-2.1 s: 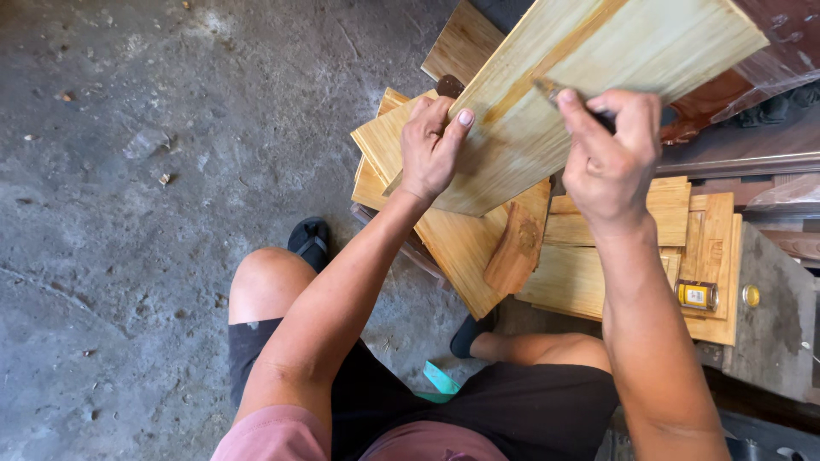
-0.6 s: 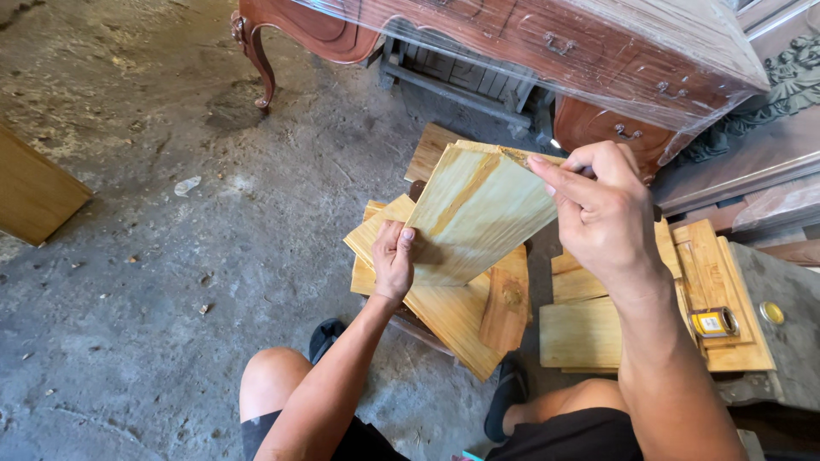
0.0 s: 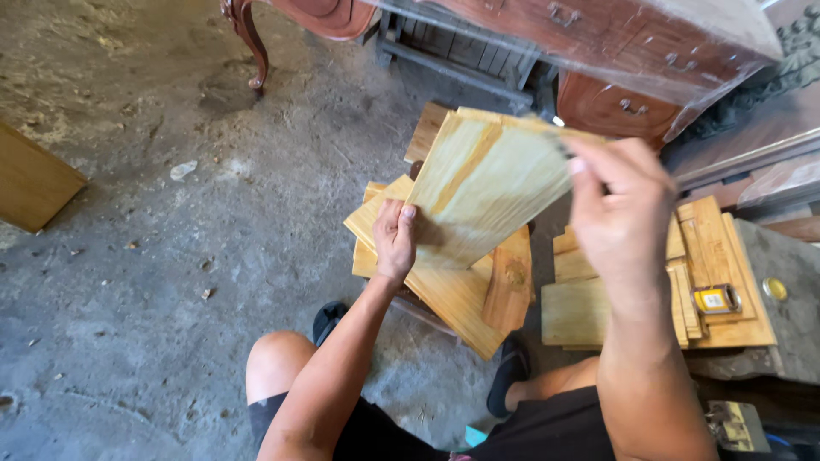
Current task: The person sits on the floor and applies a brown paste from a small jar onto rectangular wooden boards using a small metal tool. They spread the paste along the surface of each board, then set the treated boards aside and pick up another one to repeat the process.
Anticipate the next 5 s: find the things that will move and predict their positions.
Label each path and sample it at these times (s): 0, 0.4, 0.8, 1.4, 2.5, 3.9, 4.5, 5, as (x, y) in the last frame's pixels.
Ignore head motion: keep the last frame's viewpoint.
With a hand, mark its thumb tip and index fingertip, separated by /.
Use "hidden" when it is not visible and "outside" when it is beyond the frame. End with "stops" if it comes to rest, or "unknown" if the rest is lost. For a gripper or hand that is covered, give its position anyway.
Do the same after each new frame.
wooden board with orange streak: (487, 186) (474, 196) (431, 211) (483, 242) (573, 278) (666, 307) (638, 320) (630, 334)
small metal putty knife: (547, 132) (605, 253) (559, 274) (591, 297) outside hidden (679, 376) (707, 382)
left hand: (411, 207)/(411, 218) (411, 214)/(413, 213) (362, 200)/(375, 197) (412, 208)/(426, 212) (550, 303)/(569, 336) (561, 240)/(548, 218) (551, 252)/(546, 235) (539, 256)/(541, 241)
right hand: (577, 172)/(569, 153) (609, 272)/(607, 267) (566, 288)/(565, 285) (587, 301)/(580, 301) (694, 443)/(686, 439) (721, 309)/(737, 315) (654, 348)/(667, 354) (671, 363)/(685, 363)

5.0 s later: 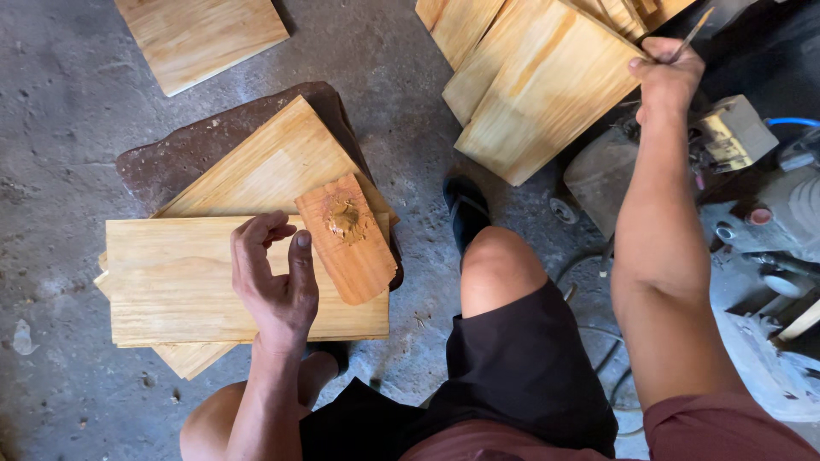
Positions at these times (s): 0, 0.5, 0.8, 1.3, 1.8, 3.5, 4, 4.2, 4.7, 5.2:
wooden board with orange streak: (548, 92) (549, 99) (509, 145) stops
small metal putty knife: (688, 38) (700, 36) (560, 46) (576, 94) (375, 245) hidden hidden hidden hidden hidden
small reddish wood palette with putty: (347, 238) (347, 238) (347, 238) (347, 238) (352, 237) (320, 250) stops
left hand: (301, 230)/(279, 215) (296, 236)/(271, 222) (287, 240)/(264, 228) (368, 263)/(344, 240) (392, 291)/(337, 279) (419, 267)/(414, 237) (418, 268)/(414, 238) stops
right hand: (631, 54)/(649, 37) (658, 74)/(685, 47) (570, 80)/(558, 55) (598, 126)/(585, 106) (412, 248)/(388, 242) unknown

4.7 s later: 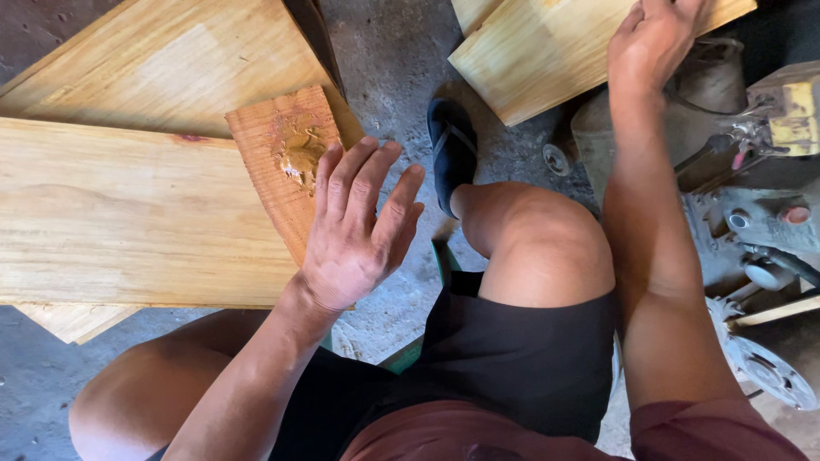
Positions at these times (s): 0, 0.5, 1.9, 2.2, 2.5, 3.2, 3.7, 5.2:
small metal putty knife: hidden hidden hidden hidden hidden (521, 70) (429, 165) (345, 148)
small reddish wood palette with putty: (290, 168) (290, 168) (290, 168) (290, 168) (290, 168) (290, 168) (300, 210) (290, 206)
left hand: (415, 206)/(419, 165) (412, 207)/(416, 167) (406, 207)/(407, 168) (402, 209)/(404, 170) (393, 207)/(389, 167) (417, 201)/(292, 186) (345, 232)/(237, 194) (342, 222)/(252, 183)
right hand: (642, 15)/outside (605, 38)/outside (609, 34)/(607, 3) (606, 39)/(602, 10) (589, 48)/(581, 19) (596, 129)/(577, 106) (467, 179)/(445, 162) (369, 165)/(387, 174)

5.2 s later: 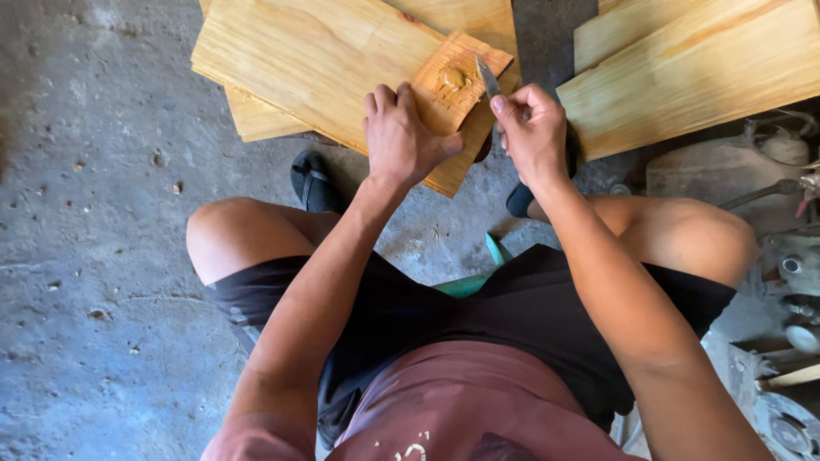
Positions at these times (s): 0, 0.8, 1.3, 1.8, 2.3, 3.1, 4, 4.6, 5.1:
small metal putty knife: (488, 81) (494, 77) (534, 102) (517, 118) (508, 134) (497, 133) (492, 100) (481, 112) (480, 96)
left hand: (457, 140)/(405, 87) (453, 140)/(405, 93) (460, 150)/(406, 84) (460, 152)/(405, 85) (461, 153)/(405, 86) (459, 155)/(405, 86) (460, 154)/(400, 84) (454, 138)/(405, 108) (452, 136)/(407, 112)
right hand: (500, 99)/(509, 112) (508, 112)/(507, 81) (557, 124)/(550, 108) (532, 130)/(530, 110) (521, 144)/(520, 127) (517, 134)/(515, 116) (517, 117)/(507, 103) (491, 146)/(487, 116) (500, 118)/(506, 117)

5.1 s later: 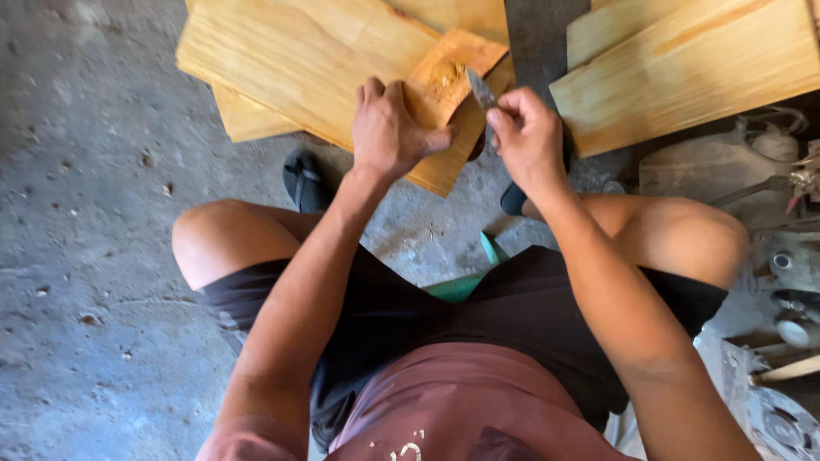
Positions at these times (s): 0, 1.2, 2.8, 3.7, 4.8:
small metal putty knife: (480, 90) hidden hidden hidden outside
pale wooden boards with red knot: (307, 64) (307, 64) (377, 91) (404, 43) (460, 28)
left hand: (450, 130)/(405, 103) (651, 121)/(653, 95) (489, 200)/(518, 129) (486, 122)/(460, 28) (395, 127)/(333, 128)
right hand: (500, 114)/(506, 113) outside unknown

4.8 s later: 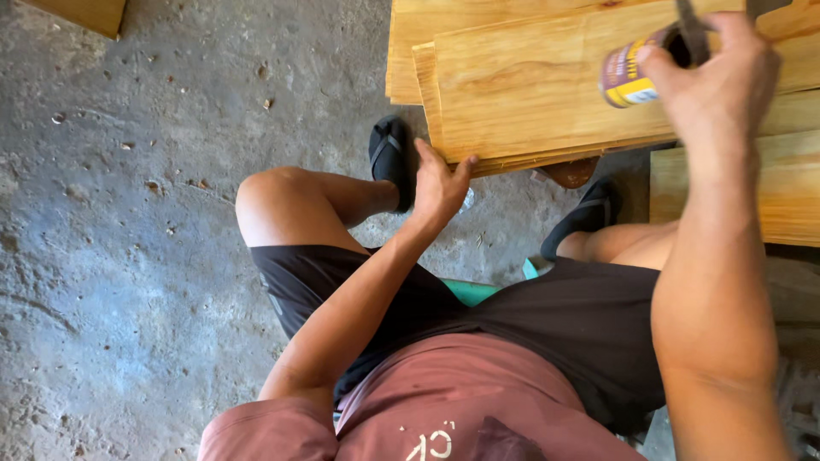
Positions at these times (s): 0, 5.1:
small metal putty knife: (692, 31) (573, 105)
small yellow-labelled can: (643, 70) (533, 33)
pale wooden boards with red knot: (564, 87) (598, 115)
left hand: (470, 155)/(415, 135) (533, 61)/(521, 14)
right hand: (651, 66)/(690, 38) (601, 135)/(597, 112)

